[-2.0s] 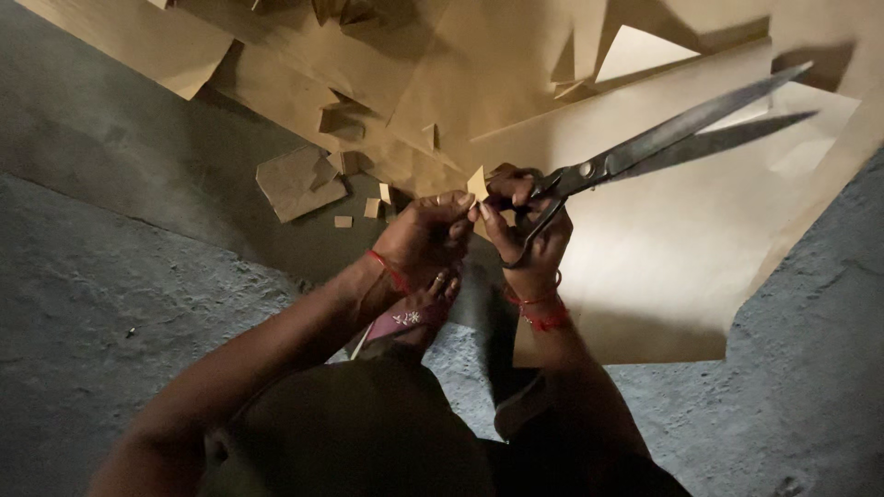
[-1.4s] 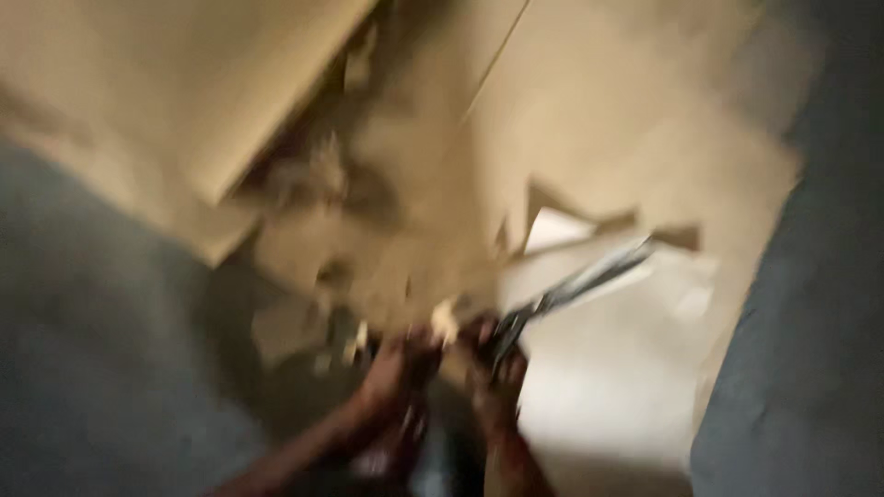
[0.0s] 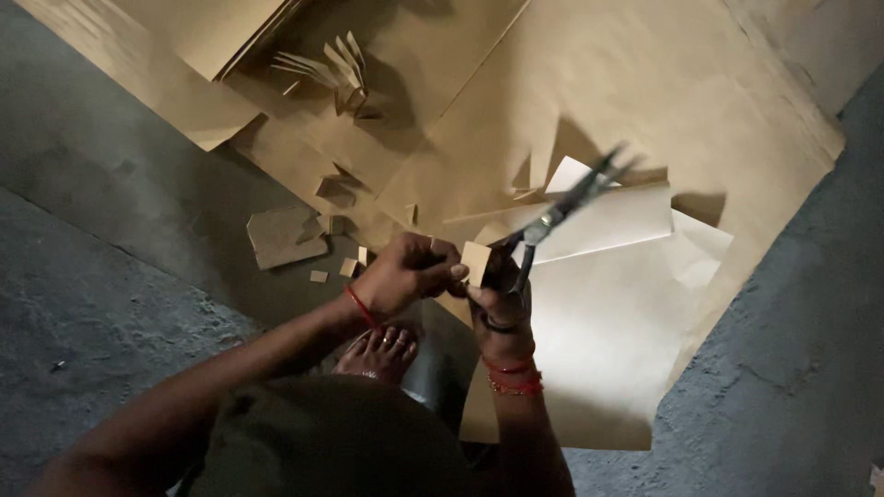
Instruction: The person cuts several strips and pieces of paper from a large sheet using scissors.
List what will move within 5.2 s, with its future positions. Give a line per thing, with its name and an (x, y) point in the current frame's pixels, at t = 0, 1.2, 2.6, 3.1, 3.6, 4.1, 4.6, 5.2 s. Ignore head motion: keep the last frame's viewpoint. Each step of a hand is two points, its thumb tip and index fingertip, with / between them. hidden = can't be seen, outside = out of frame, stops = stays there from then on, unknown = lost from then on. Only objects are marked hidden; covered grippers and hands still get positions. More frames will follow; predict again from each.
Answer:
large metal scissors: (548, 221) (526, 293) (463, 287) stops
long folded paper strip: (573, 224) (558, 234) (551, 235) (552, 230) (553, 227) (552, 223) (552, 231) (553, 242)
small folded brown paper piece: (475, 262) hidden (450, 247) (451, 246) (454, 246) (450, 245) (450, 257) (450, 267)
left hand: (462, 272)/(457, 290) (466, 260)/(446, 219) (452, 228)/(444, 223) (454, 228)/(450, 228) (456, 228)/(442, 236) (454, 228)/(445, 231) (452, 238)/(446, 240) (450, 246)/(444, 246)
right hand: (476, 292)/(474, 261) (513, 335)/(505, 351) (456, 331)/(452, 341) (452, 328)/(451, 336) (452, 330)/(448, 332) (440, 328)/(448, 335) stops

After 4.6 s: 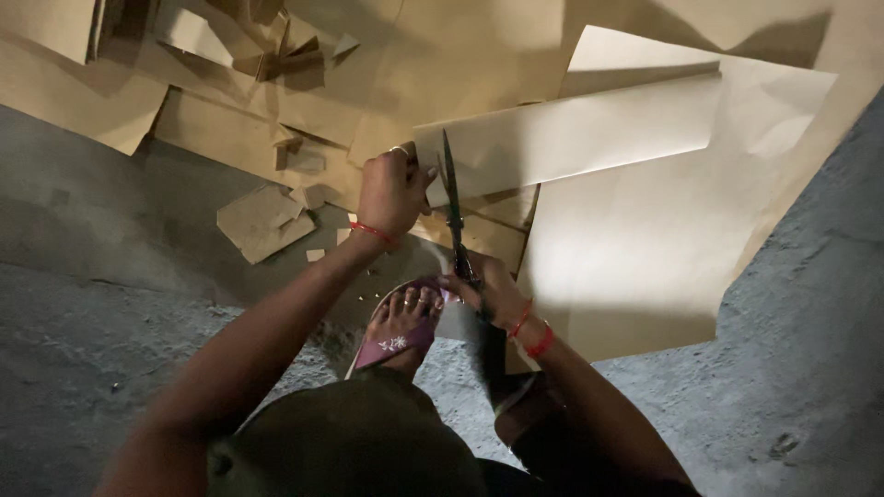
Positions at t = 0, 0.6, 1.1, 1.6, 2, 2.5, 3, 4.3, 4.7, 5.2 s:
large metal scissors: (454, 221) (454, 220) (451, 219) (455, 224) (447, 217) (443, 206) (447, 202) (432, 207) (429, 207) (423, 212)
long folded paper strip: (566, 135) (569, 149) (570, 149) (568, 162) (566, 160) (563, 156) (565, 163) stops
small folded brown paper piece: (437, 192) (439, 204) (436, 201) (439, 202) (434, 200) (433, 200) (439, 214) (404, 208) (404, 206) (402, 219)
narrow brown paper slip: hidden hidden hidden (433, 175) (428, 175) (425, 176) (431, 191) (407, 191) (407, 190) (403, 208)
left hand: (434, 168)/(427, 171) (433, 177)/(426, 178) (433, 179)/(430, 175) (426, 165)/(421, 179) (421, 161)/(416, 174) (421, 165)/(414, 175) (424, 179)/(419, 192) (404, 157)/(400, 157) (404, 156)/(400, 153) (401, 172)/(397, 172)
right hand: (441, 280)/(453, 282) (438, 279)/(453, 280) (441, 273)/(450, 281) (438, 280)/(449, 280) (436, 275)/(444, 279) (434, 265)/(441, 272) (437, 263)/(445, 270) (433, 271)/(438, 269) (427, 269)/(434, 268) (423, 270)/(435, 270)

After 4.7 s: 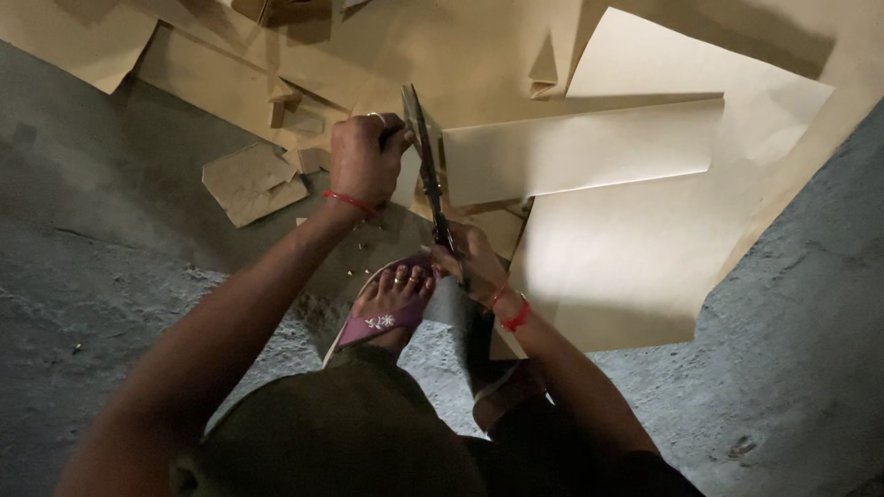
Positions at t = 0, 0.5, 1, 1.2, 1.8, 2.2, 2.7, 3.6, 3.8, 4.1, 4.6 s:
large metal scissors: (431, 184) (424, 188) (427, 188) (428, 190) (514, 132) (504, 124) (481, 143) (499, 147) (471, 199) (448, 188) (408, 210)
small folded brown paper piece: (406, 181) (403, 194) (408, 204) (408, 205) (433, 188) (440, 197) (439, 213) (419, 142) (420, 115) (422, 133) (377, 169)
narrow brown paper slip: (410, 164) (405, 183) (410, 192) (410, 194) (427, 180) (431, 194) (433, 213) (415, 139) (417, 112) (419, 130) (374, 166)
left hand: (409, 127)/(405, 124) (405, 144)/(400, 144) (408, 163)/(401, 161) (411, 164)/(404, 162) (420, 180)/(418, 184) (415, 177)/(428, 190) (437, 213)/(433, 209) (405, 135)/(392, 119) (396, 108)/(398, 88) (416, 129)/(416, 114) (372, 167)/(373, 152)
right hand: (425, 247)/(432, 247) (421, 248)/(433, 250) (435, 247)/(437, 250) (435, 256)/(444, 260) (455, 198)/(476, 190) (461, 200)/(486, 189) (452, 210)/(470, 197) (474, 225)/(482, 224) (471, 256)/(466, 261) (451, 256)/(444, 259) (413, 284)/(409, 277)

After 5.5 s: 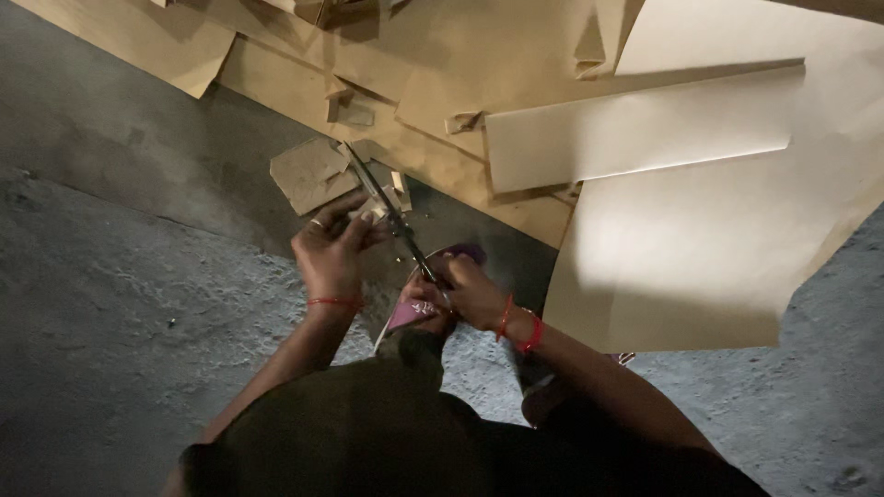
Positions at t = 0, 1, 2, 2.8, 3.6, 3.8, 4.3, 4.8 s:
large metal scissors: (399, 225) (504, 169) (472, 164) (486, 155) (495, 160) (512, 158) (544, 200) (557, 192)
small folded brown paper piece: (374, 210) (439, 237) (446, 250) (447, 255) (469, 222) (485, 222) (463, 219) (488, 223)
narrow brown paper slip: (373, 207) (435, 234) (443, 247) (442, 253) (453, 242) (447, 229) (439, 224) (447, 222)
left hand: (366, 213)/(365, 199) (423, 210)/(438, 201) (437, 221)/(448, 204) (440, 223)/(449, 202) (464, 260)/(460, 204) (452, 237)/(443, 195) (432, 228)/(448, 232) (444, 232)/(455, 231)
right hand: (409, 293)/(414, 292) (458, 268)/(483, 230) (464, 251)/(476, 228) (459, 262)/(484, 231) (467, 226)/(486, 213) (477, 222)/(495, 211) (483, 226)/(506, 222) (486, 224)/(512, 222)

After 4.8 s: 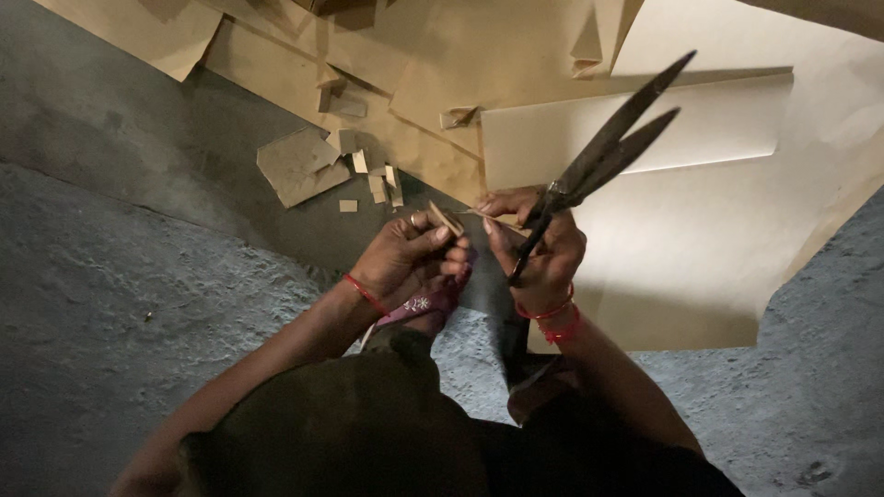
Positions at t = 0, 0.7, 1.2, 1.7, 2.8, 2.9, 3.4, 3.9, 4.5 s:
large metal scissors: (561, 191) (539, 132) (536, 130) (521, 145) (540, 136) (541, 137) (555, 135) (551, 137) (565, 136)
small folded brown paper piece: (493, 218) (472, 214) (478, 211) (478, 214) (486, 206) (487, 208) (493, 208) (487, 212) (485, 209)
narrow brown paper slip: (446, 218) (433, 202) (445, 204) (462, 211) (457, 202) (459, 202) (466, 204) (454, 207) (451, 202)
left hand: (444, 227)/(453, 227) (435, 206)/(436, 203) (437, 206)/(446, 175) (461, 231)/(457, 187) (443, 212)/(445, 193) (443, 214)/(443, 199) (443, 218)/(445, 208) (439, 211)/(431, 194) (442, 210)/(429, 199)
right hand: (490, 219)/(517, 217) (485, 239)/(508, 213) (472, 241)/(501, 208) (467, 235)/(497, 210) (480, 215)/(503, 203) stops

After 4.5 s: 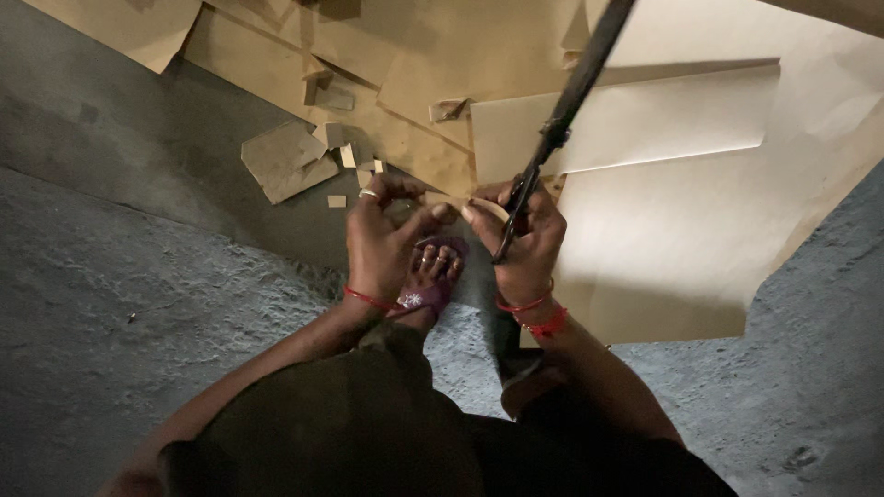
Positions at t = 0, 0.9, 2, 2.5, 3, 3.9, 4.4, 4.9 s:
large metal scissors: (554, 134) (530, 152) (471, 157) (469, 157) (465, 156) (445, 157) (452, 198) (443, 145)
small folded brown paper piece: (477, 207) (436, 209) (446, 108) (450, 121) (446, 122) (431, 122) stops
narrow brown paper slip: (442, 202) (435, 209) (446, 108) (450, 121) (446, 122) (431, 122) stops
left hand: (434, 210)/(420, 198) (428, 213)/(427, 218) (442, 91)/(444, 95) (445, 104)/(451, 104) (440, 108)/(443, 102) (430, 108)/(421, 122) (425, 102)/(425, 117) (420, 138)/(427, 152)
right hand: (471, 212)/(498, 205) (474, 224)/(501, 212) (474, 223)/(476, 228) (470, 216)/(469, 224) (473, 228)/(468, 228) (433, 222)/(435, 232) (456, 271)/(442, 250) (467, 187)/(477, 152)

